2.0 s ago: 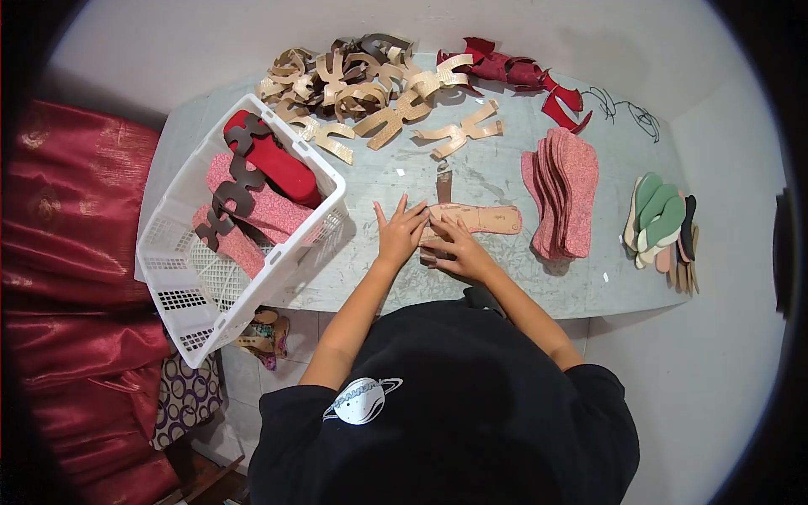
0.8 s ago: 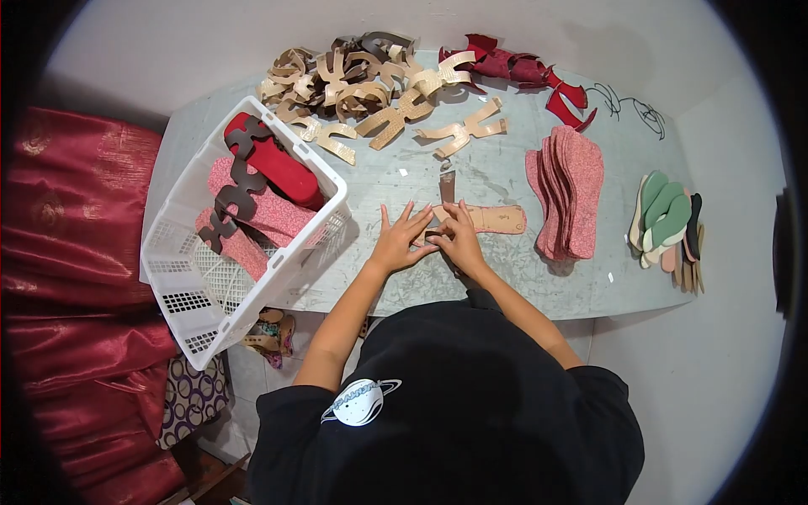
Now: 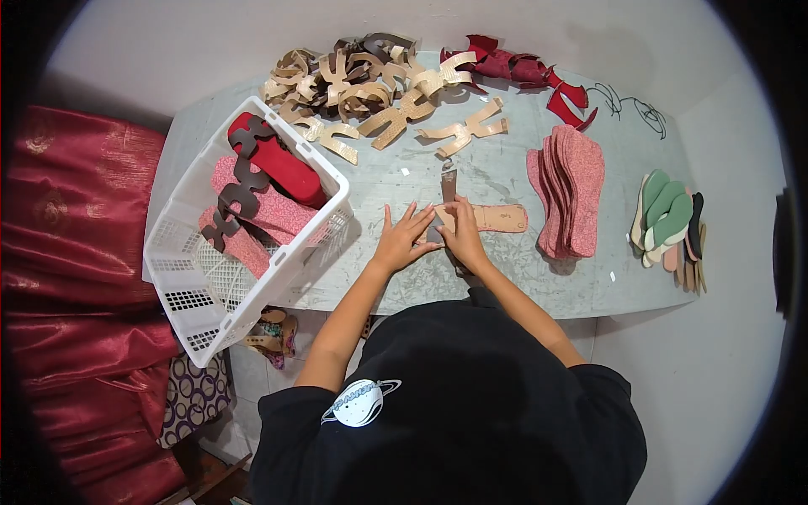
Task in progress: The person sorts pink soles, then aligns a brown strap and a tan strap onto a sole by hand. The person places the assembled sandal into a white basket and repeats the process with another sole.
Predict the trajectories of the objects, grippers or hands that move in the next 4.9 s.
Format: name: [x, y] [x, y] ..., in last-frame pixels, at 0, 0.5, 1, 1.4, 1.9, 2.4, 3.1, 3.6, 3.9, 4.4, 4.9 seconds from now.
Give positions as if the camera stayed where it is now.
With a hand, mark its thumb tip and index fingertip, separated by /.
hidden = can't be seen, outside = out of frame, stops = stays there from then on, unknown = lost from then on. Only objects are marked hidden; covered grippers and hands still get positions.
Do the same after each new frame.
pink sole with tan underside: [478, 218] [480, 218] [458, 222] [461, 221] [463, 223] [464, 224] [469, 220] [474, 215] [475, 215] stops
brown H-shaped strap: [448, 188] [449, 188] [449, 189] [448, 188] [449, 205] stops
left hand: [436, 249]/[434, 212] [436, 250]/[434, 218] [435, 254]/[434, 220] [434, 244]/[436, 221] [434, 236]/[434, 222] [434, 236]/[438, 227] [434, 236]/[437, 226] [434, 235]/[437, 228] [433, 235]/[437, 227] [435, 236]/[438, 227] [435, 237]/[439, 218]
right hand: [437, 230]/[448, 208] [442, 229]/[450, 205] [457, 212]/[462, 196] [450, 179]/[451, 160] [450, 200]/[452, 196] [454, 217]/[452, 210] [452, 219]/[451, 210] [452, 229]/[450, 219] stops

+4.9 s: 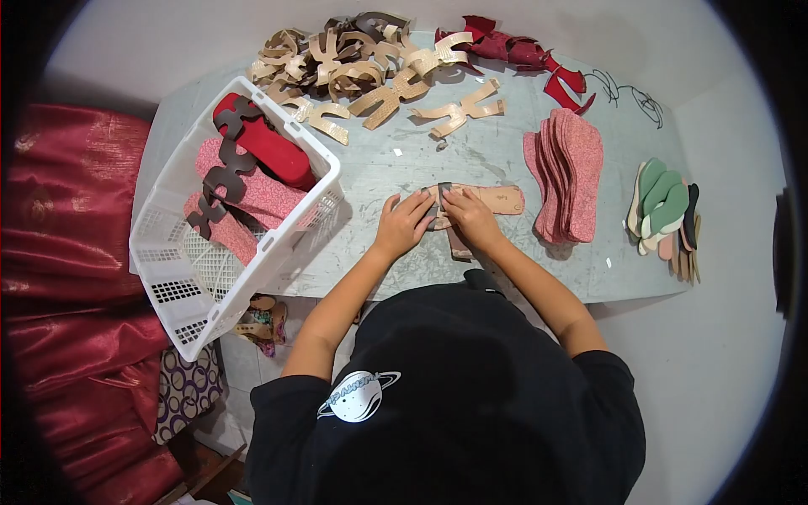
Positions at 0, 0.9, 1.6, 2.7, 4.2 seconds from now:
right hand: [450, 215]/[445, 202] [445, 215]/[443, 202] [447, 223]/[443, 204] [473, 253]/[461, 244] [444, 205]/[449, 200]

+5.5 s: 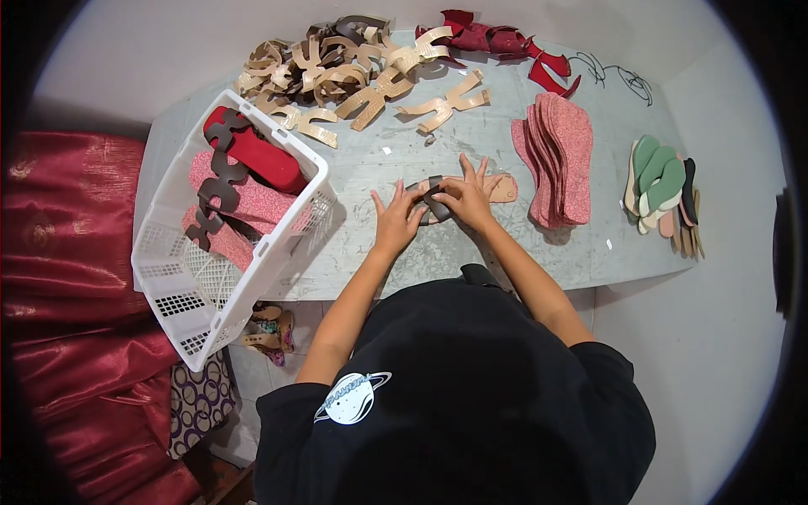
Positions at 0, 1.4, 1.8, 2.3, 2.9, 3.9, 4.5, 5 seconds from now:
pink sole with tan underside: [462, 192] [459, 192] [459, 192] [460, 190] [463, 188] [462, 186] [465, 181] [422, 186]
brown H-shaped strap: [436, 199] [436, 199] [437, 197] [434, 195] [435, 191] [435, 187] [421, 188] [412, 167]
left hand: [424, 212]/[419, 194] [423, 208]/[428, 193] [422, 209]/[427, 194] [422, 208]/[426, 194] [423, 210]/[427, 195] [425, 223]/[426, 191] [411, 201]/[425, 179] [405, 176]/[392, 155]
right hand: [435, 200]/[440, 189] [436, 198]/[451, 177] [439, 209]/[452, 172] [437, 224]/[432, 213] [446, 225]/[435, 212] [443, 220]/[427, 209] [439, 195]/[418, 185] [429, 173]/[424, 156]

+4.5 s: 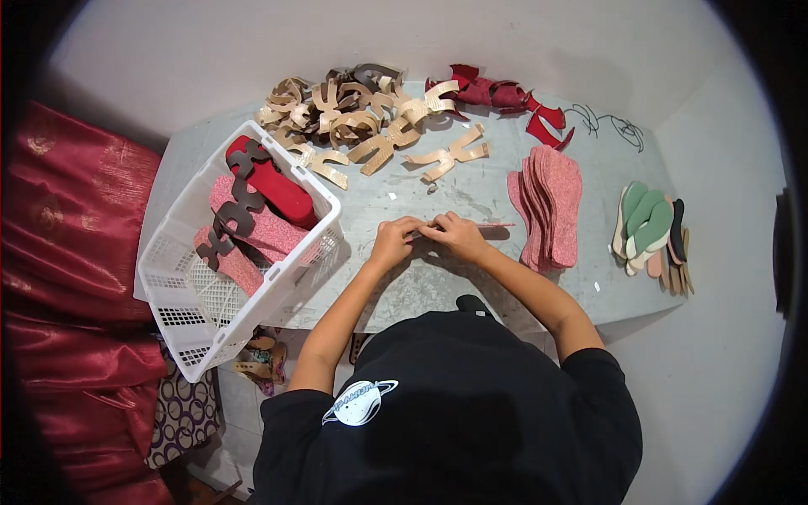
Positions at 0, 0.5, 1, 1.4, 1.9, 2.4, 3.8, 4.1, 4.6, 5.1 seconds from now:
pink sole with tan underside: [462, 227] [423, 230] [424, 237] [421, 237] [419, 241] [415, 242] [401, 244] [374, 242] [202, 270] [189, 272]
brown H-shaped strap: [422, 232] [416, 212] [416, 205] [415, 204] [412, 204] [408, 205] [396, 204] [370, 200] [181, 239] [163, 242]
left hand: [412, 243]/[426, 224] [409, 219]/[399, 200] [408, 213]/[399, 202] [408, 216]/[397, 199] [405, 215]/[395, 201] [401, 215]/[392, 201] [390, 212]/[380, 203] [365, 206]/[354, 195] [194, 235]/[179, 237] [168, 239]/[162, 244]
right hand: [438, 239]/[419, 229] [431, 218]/[427, 202] [430, 205]/[430, 188] [429, 206]/[428, 188] [429, 208]/[427, 195] [425, 211]/[424, 197] [408, 212]/[407, 199] [391, 212]/[387, 197] [295, 238]/[277, 219] [278, 241]/[264, 236]

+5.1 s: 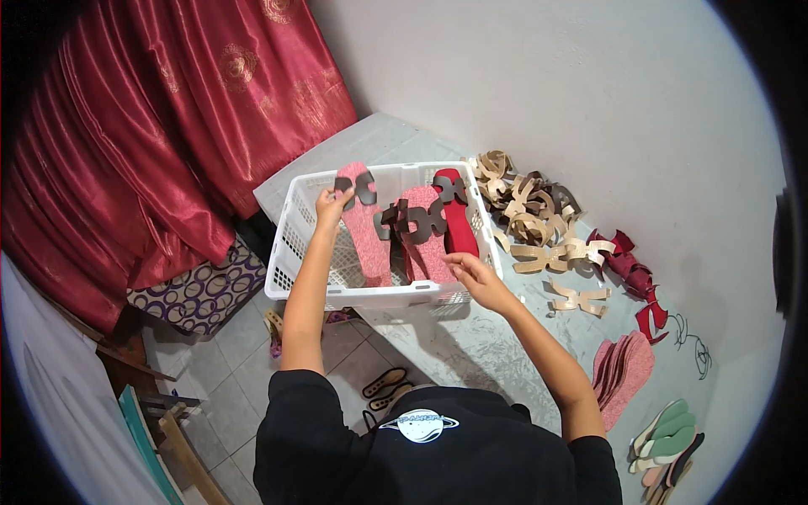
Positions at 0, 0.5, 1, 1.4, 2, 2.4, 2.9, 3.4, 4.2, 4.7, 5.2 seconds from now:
pink sole with tan underside: [364, 227] [375, 244] [378, 250] [377, 249] [384, 248] stops
brown H-shaped strap: [356, 188] [370, 215] [375, 220] stops
pink speckled sole: [630, 380] [630, 380] [630, 380] [630, 380] [630, 380] [630, 380] [630, 380] [630, 380] [637, 386] [593, 328] [565, 310]
left hand: [352, 188]/[341, 186] [371, 217]/[360, 215] [376, 223]/[361, 222] [376, 225]/[358, 219] [376, 215]/[352, 197] [417, 217]/[401, 190] [572, 323]/[580, 293] [583, 400]/[599, 380] [585, 390]/[597, 369] [582, 330]/[586, 325] [563, 310]/[567, 302]
right hand: [455, 269]/[446, 257] [435, 271]/[427, 261] [423, 279]/[423, 268] [425, 280]/[425, 268] [430, 289]/[434, 270] [469, 297]/[470, 276] [576, 333]/[593, 316] [602, 407]/[626, 408] [618, 406]/[634, 406] [570, 375]/[590, 368] [561, 354]/[572, 345]

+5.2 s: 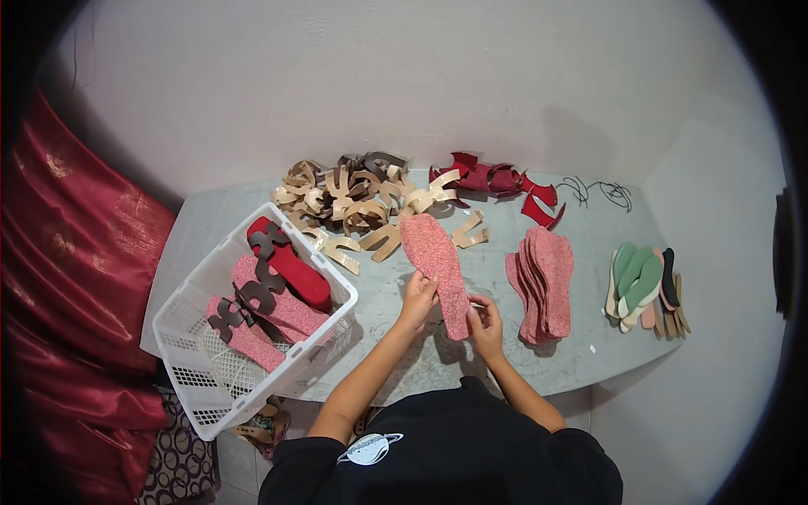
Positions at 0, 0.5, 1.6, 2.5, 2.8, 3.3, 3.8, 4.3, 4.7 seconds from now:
pink speckled sole: [441, 271] [435, 264] [429, 281] [439, 288] [431, 285] [436, 290] [441, 291] [433, 301] [430, 308]
brown H-shaped strap: hidden [379, 161] [379, 161] [369, 149] [406, 173] [427, 233] [431, 255] [422, 265] [419, 270]
left hand: [436, 275]/[436, 264] [427, 253]/[425, 243] [338, 229]/[335, 234] [337, 146]/[343, 138] [384, 174]/[395, 160] [412, 245]/[434, 233] [403, 292]/[425, 276] [411, 289]/[371, 254] [418, 291]/[369, 251]
right hand: [465, 313]/[470, 297] [452, 289]/[453, 273] [447, 301]/[446, 288] [458, 306]/[457, 292] [455, 303]/[451, 289] [452, 302]/[450, 285] [461, 310]/[459, 292] [459, 321]/[454, 303] [455, 329]/[452, 309]

